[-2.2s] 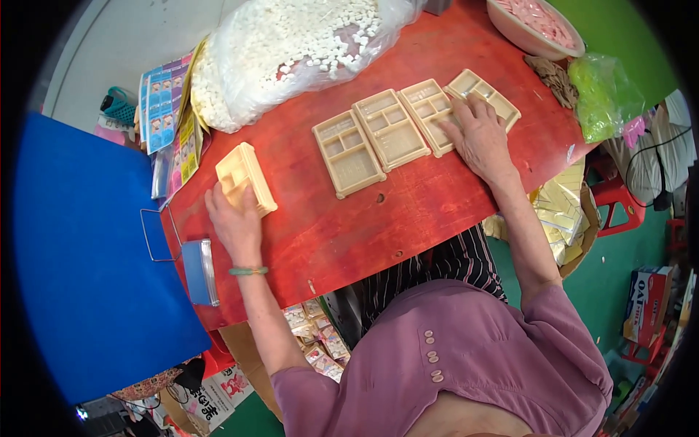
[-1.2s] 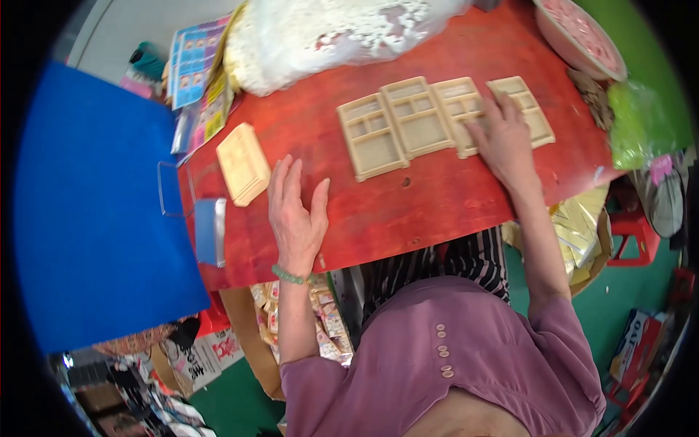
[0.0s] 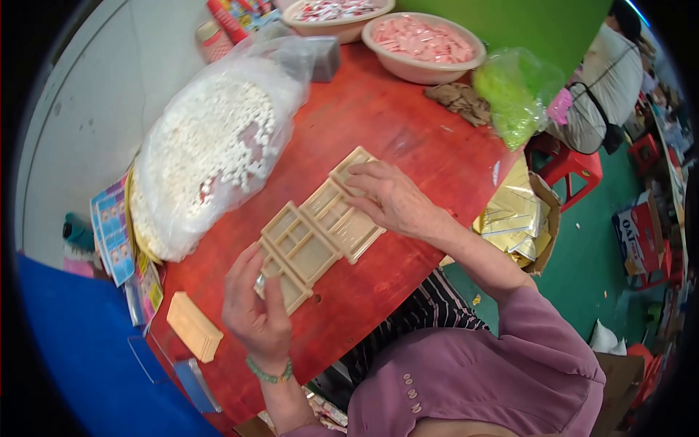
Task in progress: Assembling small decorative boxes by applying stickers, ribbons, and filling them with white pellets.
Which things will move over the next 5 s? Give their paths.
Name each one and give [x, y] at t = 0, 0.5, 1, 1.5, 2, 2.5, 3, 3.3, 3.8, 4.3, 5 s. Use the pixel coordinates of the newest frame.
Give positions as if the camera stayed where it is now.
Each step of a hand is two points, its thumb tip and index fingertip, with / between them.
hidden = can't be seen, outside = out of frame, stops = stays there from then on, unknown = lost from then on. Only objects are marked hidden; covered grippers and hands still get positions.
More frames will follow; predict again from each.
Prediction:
bunch of thin green sticks: hidden hidden hidden hidden hidden [521, 79] [533, 73] [540, 71] [422, 169] [396, 183] [412, 175]
left hand: [279, 276]/[266, 253] [398, 275]/[398, 267] [391, 273]/[394, 267] [397, 270]/[397, 264] [392, 265]/[393, 260] [389, 264]/[390, 261] [406, 260]/[409, 258] [444, 216]/[459, 205] [399, 189]/[401, 155] [361, 172]/[382, 159] [385, 153]/[393, 149]
right hand: [352, 205]/[350, 182] [420, 49]/[427, 48] [439, 57]/[438, 49] [503, 101]/[512, 90] [498, 100]/[500, 89] [514, 78]/[518, 79] [532, 66]/[531, 70] [547, 66]/[544, 69] [432, 167]/[432, 164] [403, 188]/[399, 181] [423, 175]/[424, 174]

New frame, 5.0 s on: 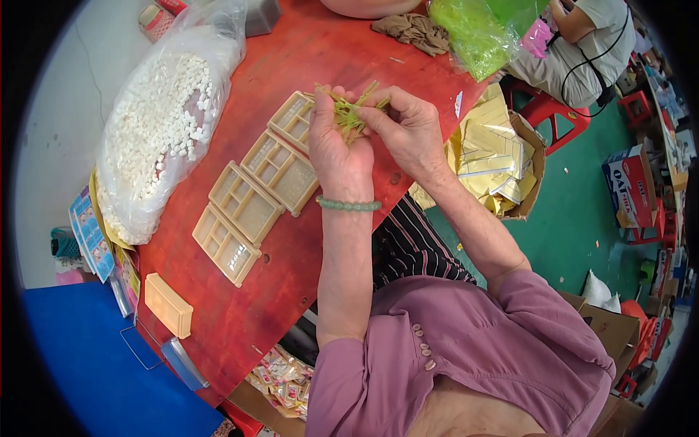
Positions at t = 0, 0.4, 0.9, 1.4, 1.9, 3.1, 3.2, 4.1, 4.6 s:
bunch of thin green sticks: [349, 113] [362, 104] [355, 101] [348, 103] [327, 133] [310, 194] [311, 196] [296, 228] [295, 236]
thin green stick: hidden hidden hidden hidden [352, 153] [293, 116] stops
thin green stick: hidden hidden hidden hidden hidden [298, 180] [294, 186] [259, 161] [261, 157]
left hand: [316, 93]/[328, 88] [319, 84]/[329, 81] [330, 86]/[341, 83] [321, 92]/[333, 88] [294, 122]/[307, 115] [298, 192]/[300, 177] [300, 193]/[301, 178] [287, 226]/[291, 207] [285, 232]/[291, 215]
right hand: [360, 111]/[362, 110] [385, 85]/[385, 84] [521, 4]/[518, 5] [465, 20]/[467, 18] [368, 157]/[368, 153] [306, 176]/[297, 168] [308, 184]/[300, 174] [264, 155]/[263, 150] [272, 223]/[274, 217]

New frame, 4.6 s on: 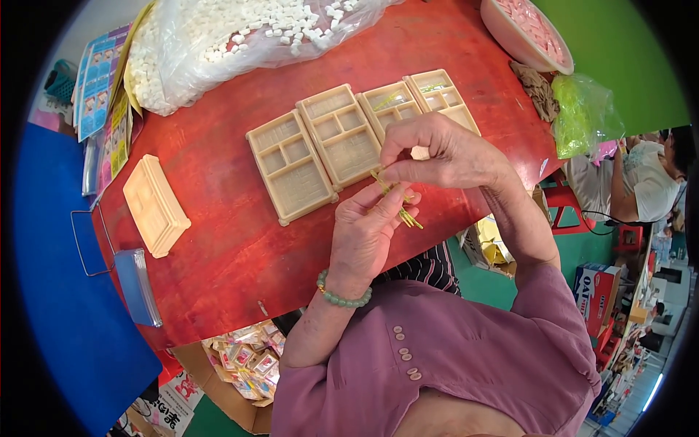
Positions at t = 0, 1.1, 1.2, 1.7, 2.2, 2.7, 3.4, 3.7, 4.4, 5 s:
bunch of thin green sticks: [398, 201] [375, 210] [378, 228] [349, 228] [346, 207] [452, 162] hidden hidden hidden hidden
thin green stick: [381, 178] [328, 110] stops
thin green stick: hidden [362, 181] [333, 140] [276, 142] [273, 136] stops
bunch of pink packets: hidden hidden hidden hidden hidden hidden hidden hidden [541, 28] [516, 108]
left hand: [391, 192]/[403, 177] [372, 205]/[386, 190] [367, 207]/[381, 192] [331, 209]/[345, 188] [327, 188]/[355, 169] [428, 157]/[454, 153] [478, 175]/[489, 180] [491, 183]/[498, 189] [496, 187]/[503, 194] [465, 141]/[493, 148]
right hand: [389, 176]/[392, 171] [352, 173]/[350, 168] [331, 134]/[332, 132] [293, 125]/[298, 115] [366, 222]/[354, 197] [462, 179]/[464, 163] [590, 73]/[595, 71] [520, 35]/[521, 22] [542, 31]/[537, 23] [520, 101]/[510, 89]

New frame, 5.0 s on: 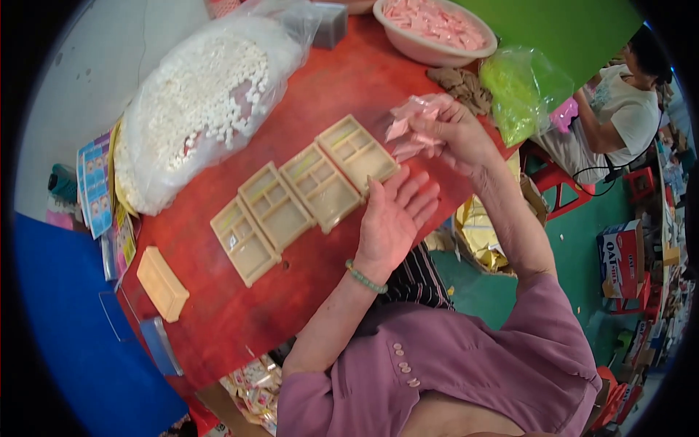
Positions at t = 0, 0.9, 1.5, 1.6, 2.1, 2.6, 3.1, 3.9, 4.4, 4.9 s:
bunch of pink packets: [415, 126] [344, 232] [354, 240] [355, 243] [347, 248] [343, 246] [344, 251] [337, 262] [320, 272] [302, 283]
pink packet: hidden hidden [357, 185] [359, 167] [355, 130] [343, 135] stops
pink packet: hidden hidden [369, 189] [372, 170] [350, 114] [346, 123] [321, 147] hidden hidden [305, 162]
pink packet: hidden hidden hidden hidden hidden hidden [335, 135] [275, 167] [259, 182] [256, 182]
pink packet: hidden hidden hidden hidden hidden hidden [341, 222] [336, 232] [315, 243] [280, 252]
left hand: [371, 179]/[414, 170] [316, 212]/[342, 202] [318, 214]/[342, 204] [320, 218]/[343, 209] [316, 219]/[344, 218] [313, 216]/[340, 221] [322, 221]/[345, 223] [317, 233]/[339, 236] [299, 245]/[320, 246] [272, 254]/[295, 250]
right hand: [415, 117]/[404, 109] [342, 242]/[338, 213] [348, 203]/[346, 191] [353, 185]/[354, 176] [347, 124]/[349, 124] [342, 137]/[334, 131] [325, 148]/[330, 141] [267, 184]/[276, 166] [261, 190]/[256, 169] [289, 252]/[281, 244]

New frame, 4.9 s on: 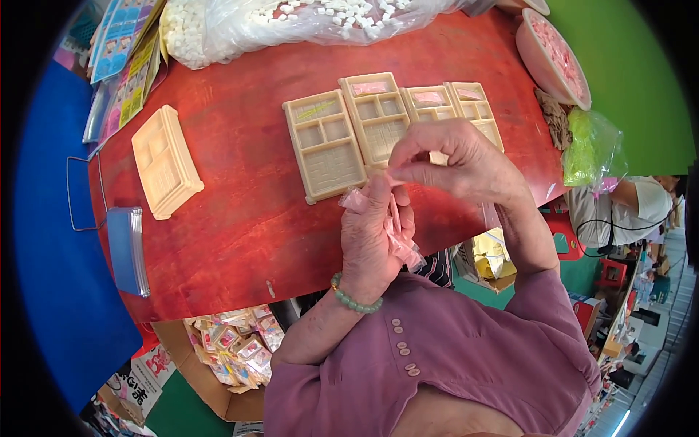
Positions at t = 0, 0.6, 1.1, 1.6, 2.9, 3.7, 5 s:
bunch of pink packets: [391, 224] [382, 228] [419, 179] hidden hidden hidden hidden
pink packet: [393, 178] [313, 110] [323, 109] stops
left hand: [368, 175]/[395, 183] [374, 183]/[402, 187] [416, 125]/[438, 133] [593, 37]/[571, 26] outside outside outside
right hand: [400, 182]/[394, 170] [323, 95]/[325, 86] [462, 150]/[451, 155] [473, 171]/[471, 172] [490, 166]/[502, 163] [486, 180]/[500, 175] [491, 174]/[503, 173]

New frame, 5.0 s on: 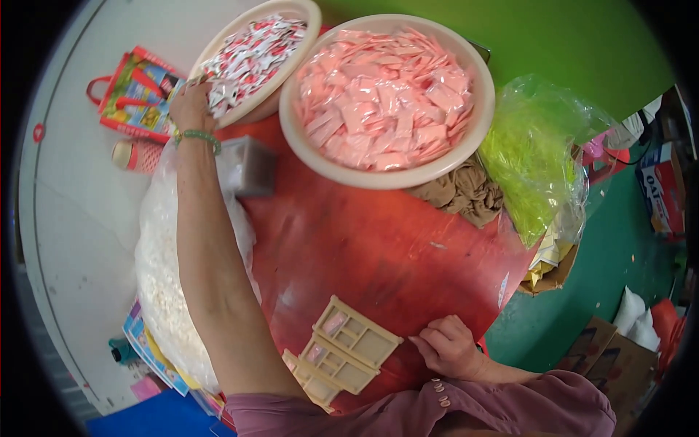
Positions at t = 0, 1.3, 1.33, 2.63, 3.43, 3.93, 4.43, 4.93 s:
beige compartment tray: [340, 365] [340, 365] [340, 365] [340, 365] [340, 365] [343, 352] stops
bunch of red and white sachets: [210, 85] [344, 409] [343, 409] [377, 400] [373, 407] [370, 408] stops
red and white strawberry sachet: hidden [376, 392] [374, 384] [323, 363] stops
red and white strawberry sachet: hidden hidden hidden [361, 409] [317, 350] [313, 345] [318, 351] [319, 353]
left hand: [205, 81]/[204, 74] [334, 397]/[330, 394] [335, 398]/[331, 394] [374, 393]/[378, 379] [363, 400]/[370, 383] [362, 404]/[366, 386] [358, 406]/[362, 390] [358, 406]/[360, 388]
right hand: [414, 339]/[423, 337] [384, 386]/[387, 383] [383, 379]/[385, 375] [372, 400]/[355, 398] [315, 332]/[315, 325] [312, 325]/[310, 319] [324, 332]/[321, 328] [330, 342]/[323, 335]

